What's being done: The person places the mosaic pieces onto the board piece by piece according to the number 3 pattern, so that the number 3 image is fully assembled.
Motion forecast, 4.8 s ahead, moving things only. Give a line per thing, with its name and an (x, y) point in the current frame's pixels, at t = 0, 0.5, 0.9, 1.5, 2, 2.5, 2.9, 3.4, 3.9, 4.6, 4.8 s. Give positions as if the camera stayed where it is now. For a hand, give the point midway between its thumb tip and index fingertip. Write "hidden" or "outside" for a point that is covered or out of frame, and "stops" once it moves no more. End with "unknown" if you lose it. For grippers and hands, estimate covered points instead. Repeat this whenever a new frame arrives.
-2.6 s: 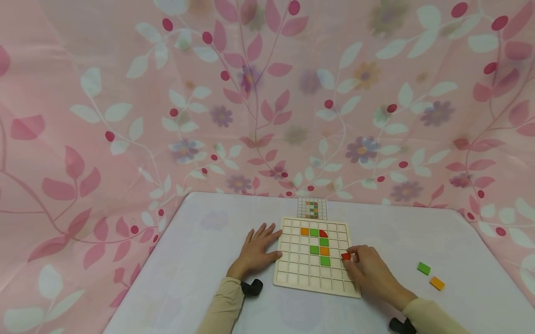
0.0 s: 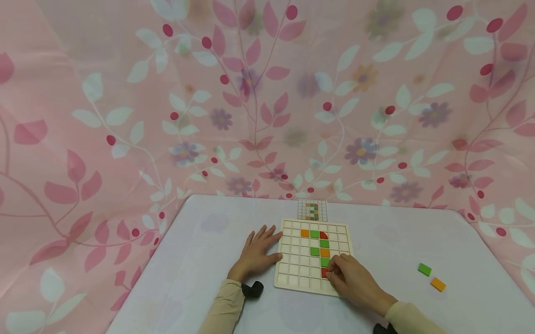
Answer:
green square mosaic piece: (425, 269) (425, 269) (425, 269) (425, 269) (424, 270) (412, 270) (397, 273) (395, 271) (387, 270) (367, 267) (361, 268)
right hand: (327, 276) (351, 265) (395, 253) (414, 264) (416, 271) (409, 272) (396, 276) (399, 279) (391, 275) (370, 271) (363, 271)

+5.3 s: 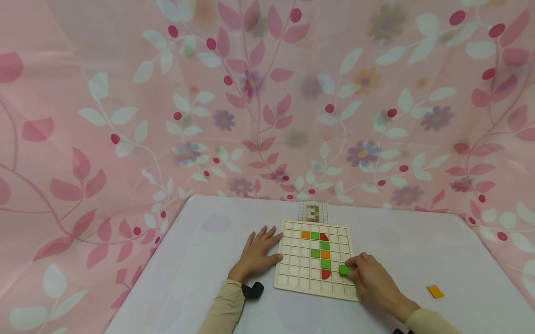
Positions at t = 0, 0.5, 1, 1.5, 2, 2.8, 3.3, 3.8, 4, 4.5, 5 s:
green square mosaic piece: (344, 270) (329, 271) (320, 276) (317, 275) stops
right hand: (348, 273) (332, 274) (322, 278) (318, 278) (317, 277) (316, 278) (316, 277) (347, 270) (368, 272) (418, 277) (437, 288)

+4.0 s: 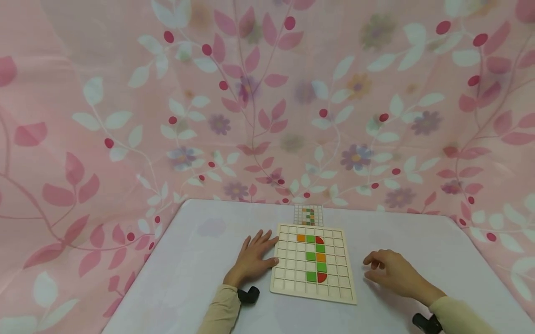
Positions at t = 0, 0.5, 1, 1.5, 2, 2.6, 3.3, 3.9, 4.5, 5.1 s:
orange square mosaic piece: (428, 292) (428, 292) (428, 292) (428, 292) (424, 293) (421, 291) (416, 285) (391, 278) (359, 270) (337, 269)
right hand: (363, 274) (412, 278) (430, 288) (429, 294) (421, 294) (424, 294) (419, 290) (393, 282) (361, 276) (340, 274)

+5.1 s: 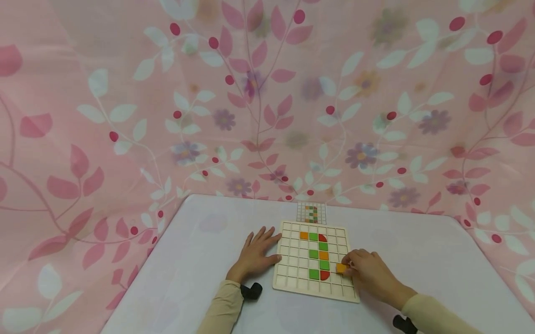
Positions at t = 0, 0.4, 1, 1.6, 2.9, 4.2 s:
orange square mosaic piece: (341, 268) (327, 268) (314, 268) (307, 270) (303, 273) (303, 273)
right hand: (343, 272) (327, 272) (313, 273) (306, 274) (302, 278) (301, 276)

